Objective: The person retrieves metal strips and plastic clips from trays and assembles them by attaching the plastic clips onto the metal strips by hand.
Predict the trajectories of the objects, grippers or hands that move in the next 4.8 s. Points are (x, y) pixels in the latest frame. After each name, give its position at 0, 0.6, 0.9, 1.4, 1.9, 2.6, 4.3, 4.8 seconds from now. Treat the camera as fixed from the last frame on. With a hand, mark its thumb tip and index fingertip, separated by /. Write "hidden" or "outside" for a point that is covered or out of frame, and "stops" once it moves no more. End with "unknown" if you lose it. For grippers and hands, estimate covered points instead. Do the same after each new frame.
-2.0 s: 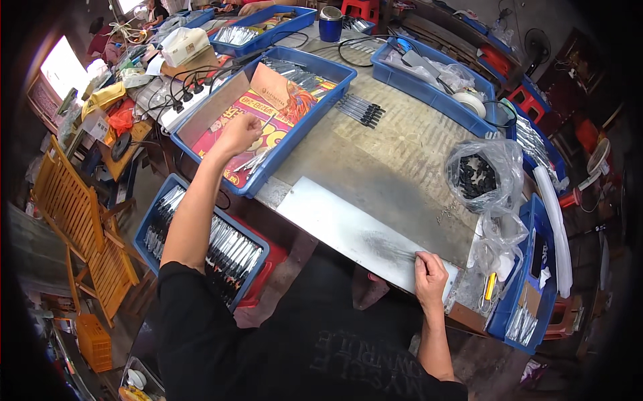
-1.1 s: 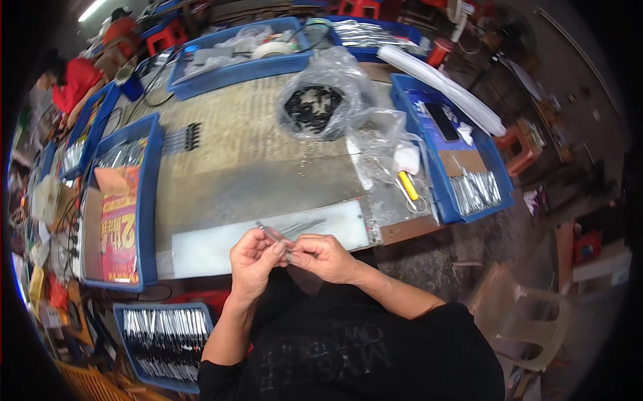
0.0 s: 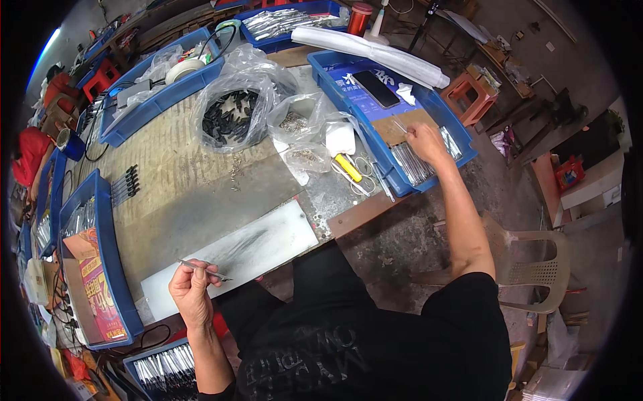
pointed metal strip: (204, 271) (208, 269) (209, 268) (211, 266) (214, 265) (216, 263) (216, 269) hidden
right hand: (410, 133)/(411, 132) (405, 130)/(410, 127) (407, 132)/(413, 134) (427, 136)/(430, 129) (404, 120)/(400, 114) (412, 136)/(409, 135) (421, 156)/(427, 151) (420, 155)/(426, 152)

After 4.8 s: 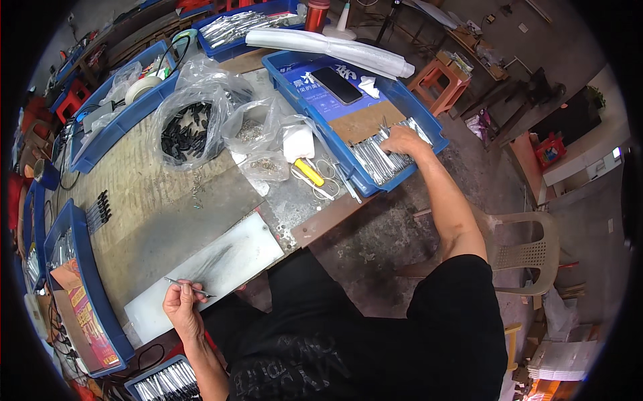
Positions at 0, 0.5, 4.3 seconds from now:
right hand: (389, 149)/(395, 144) (390, 150)/(396, 145) (374, 137)/(384, 135)

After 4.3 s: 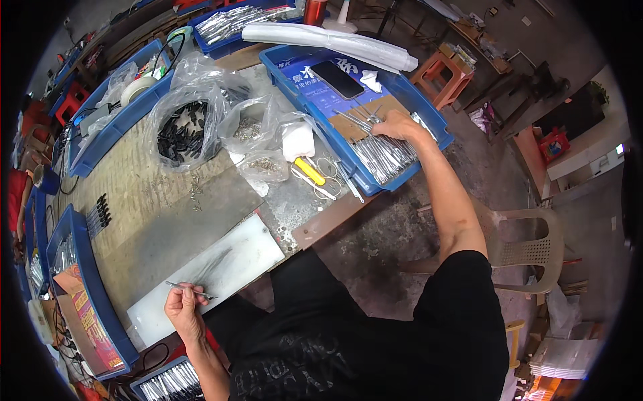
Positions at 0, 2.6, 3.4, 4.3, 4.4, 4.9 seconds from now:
bunch of metal strips: (374, 122) (380, 135) (383, 133) (302, 139) (268, 187) (237, 210)
right hand: (377, 133)/(387, 131) (388, 141)/(384, 127) (391, 142)/(393, 134) (321, 141)/(314, 129) (298, 176)/(290, 161) (274, 203)/(274, 193)

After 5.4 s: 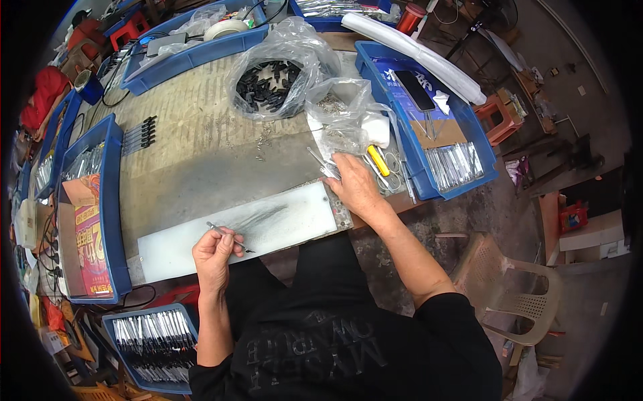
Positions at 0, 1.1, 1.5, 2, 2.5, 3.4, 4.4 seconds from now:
pointed metal strip: (229, 238) (229, 238) (230, 236) (268, 226) (268, 226) (271, 230) (273, 235)
bunch of metal strips: (327, 166) (329, 165) (334, 181) stops
flat metal strip: hidden hidden hidden (286, 219) (279, 225) (278, 229) (277, 233)
left hand: (229, 234)/(233, 233) (229, 235)/(231, 234) (231, 233)/(233, 235) (265, 221)/(273, 223) (272, 226)/(279, 226) (276, 228)/(285, 228) (277, 229)/(280, 239)
right hand: (328, 179)/(336, 156) (337, 177)/(343, 172) (337, 175)/(345, 175) (304, 230)/(303, 239) (289, 242)/(291, 241) (287, 240)/(288, 241) (289, 237)/(290, 237)

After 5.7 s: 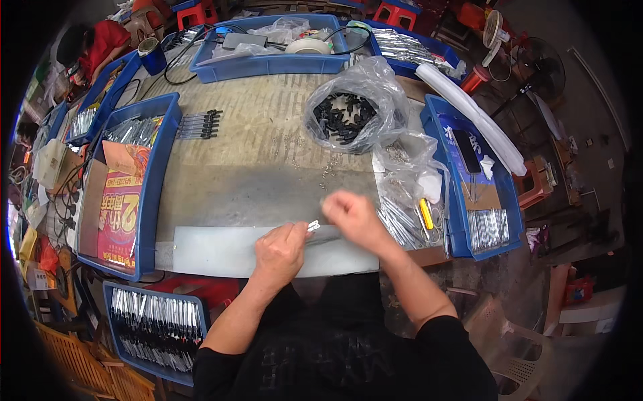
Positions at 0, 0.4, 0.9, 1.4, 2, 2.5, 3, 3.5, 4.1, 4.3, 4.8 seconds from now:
pointed metal strip: (307, 227) (301, 227) (301, 226) (298, 236) (304, 254) (312, 268) (315, 274) (316, 277) (309, 281) (309, 279) hidden
flat metal strip: (309, 231) (303, 230) (303, 229) (300, 240) (307, 258) (314, 272) (317, 277) (318, 281) (311, 284) (311, 282) hidden
black plastic clip: hidden hidden (350, 111) (321, 223) (322, 251) (322, 269) (322, 273) (328, 274) (321, 278) stops
left hand: (307, 231)/(304, 229) (300, 232)/(298, 228) (300, 231)/(298, 227) (296, 241)/(293, 237) (305, 260)/(300, 255) (312, 271)/(308, 265) (315, 273)/(309, 270) (318, 277)/(311, 273) (310, 281)/(305, 278) stops
right hand: (325, 205)/(328, 210) (323, 126)/(332, 127) (348, 113)/(346, 120) (327, 221)/(321, 219) (328, 248)/(321, 244) (325, 266)/(322, 260) (324, 273)/(322, 269) (327, 279)/(324, 268) (322, 285)/(318, 272) (324, 282)/(323, 265) (322, 284)/(322, 272)

